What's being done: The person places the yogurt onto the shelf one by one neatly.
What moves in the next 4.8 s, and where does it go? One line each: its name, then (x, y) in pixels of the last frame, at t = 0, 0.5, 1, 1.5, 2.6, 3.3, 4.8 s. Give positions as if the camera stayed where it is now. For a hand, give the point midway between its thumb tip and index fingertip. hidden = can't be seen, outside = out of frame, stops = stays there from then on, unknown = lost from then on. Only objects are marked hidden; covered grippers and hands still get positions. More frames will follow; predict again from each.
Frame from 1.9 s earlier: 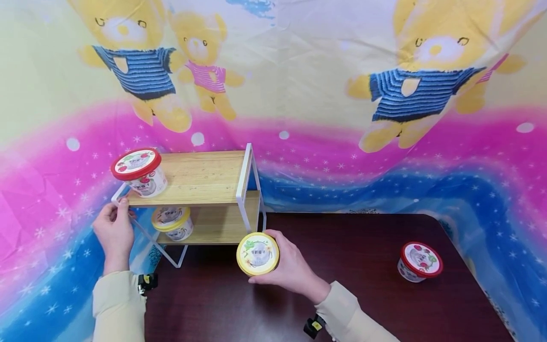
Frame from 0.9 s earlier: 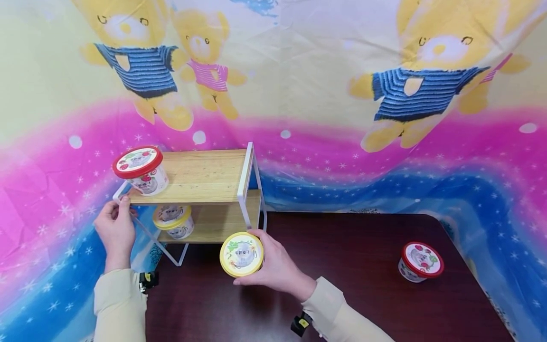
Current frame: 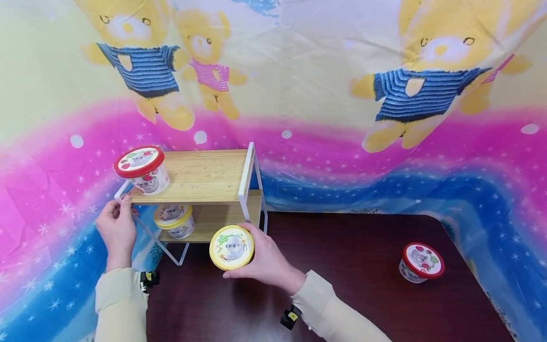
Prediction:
yogurt cup with yellow lid: (232, 248) (223, 246) (215, 245) (206, 239) (207, 227) (208, 218) (212, 215)
right hand: (232, 250) (224, 248) (215, 245) (207, 241) (208, 228) (211, 215) (214, 208)

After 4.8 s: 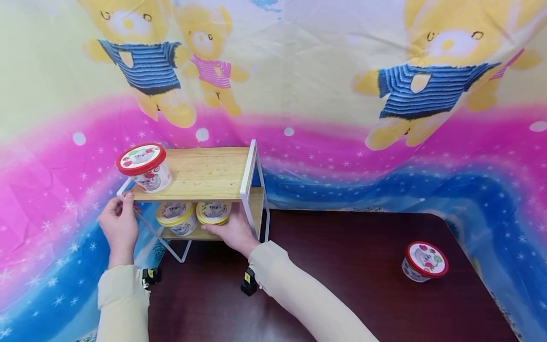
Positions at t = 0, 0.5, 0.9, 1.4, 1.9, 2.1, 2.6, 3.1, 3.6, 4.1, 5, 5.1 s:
right hand: (215, 206) (219, 209) (220, 214) (219, 212) (217, 211) (216, 213) (214, 225) (222, 235) (238, 242) (261, 232) (303, 211) (307, 210)

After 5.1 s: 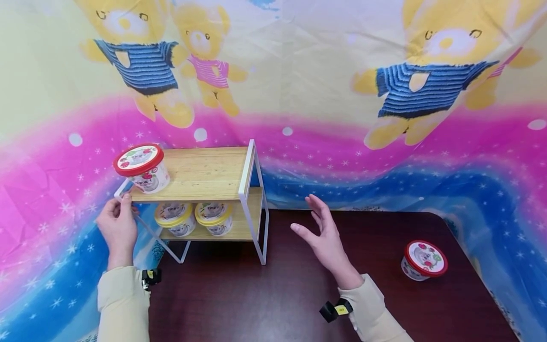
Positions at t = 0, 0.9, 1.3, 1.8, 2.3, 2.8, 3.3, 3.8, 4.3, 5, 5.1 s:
right hand: (306, 210) (339, 207) (352, 205) (365, 207) (378, 209) (392, 211) (398, 214) (403, 221) (415, 228) (433, 234) (435, 235)

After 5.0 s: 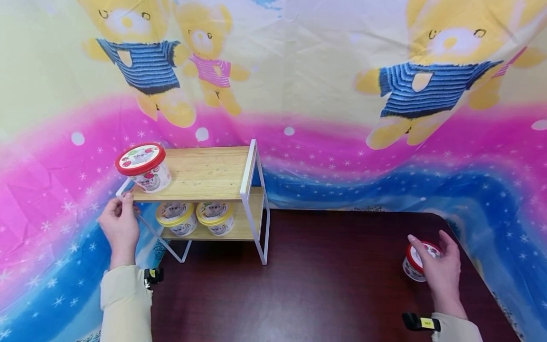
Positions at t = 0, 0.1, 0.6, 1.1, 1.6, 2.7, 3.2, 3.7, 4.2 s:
right hand: (436, 235) (438, 236) (446, 241) (453, 248) (445, 254) (437, 256) (434, 257) unknown

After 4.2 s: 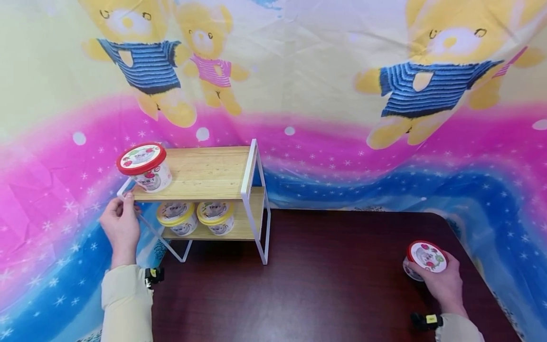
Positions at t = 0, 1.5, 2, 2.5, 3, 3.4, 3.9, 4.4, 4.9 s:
yogurt cup with red lid: (426, 259) (422, 253) (417, 244) (413, 237) (408, 234) (398, 231) (389, 227) (380, 221) (369, 215)
right hand: (434, 258) (432, 249) (427, 240) (421, 233) (415, 228) (405, 225) (395, 222) (386, 215) (374, 209)

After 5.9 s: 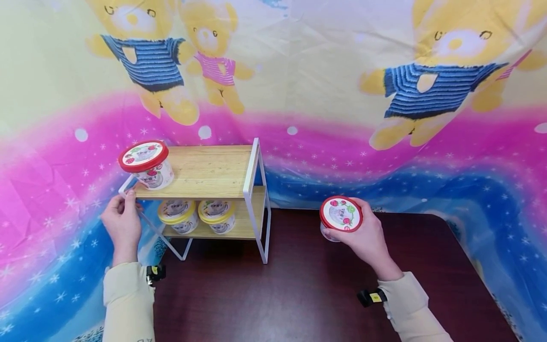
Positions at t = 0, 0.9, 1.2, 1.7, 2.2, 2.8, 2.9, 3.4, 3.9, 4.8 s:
yogurt cup with red lid: (341, 217) (313, 220) (305, 222) (288, 226) (270, 236) (253, 240) (249, 241) (240, 242) (230, 243) (214, 233)
right hand: (342, 214) (313, 219) (304, 221) (286, 225) (268, 235) (250, 240) (247, 241) (237, 243) (226, 242) (212, 232)

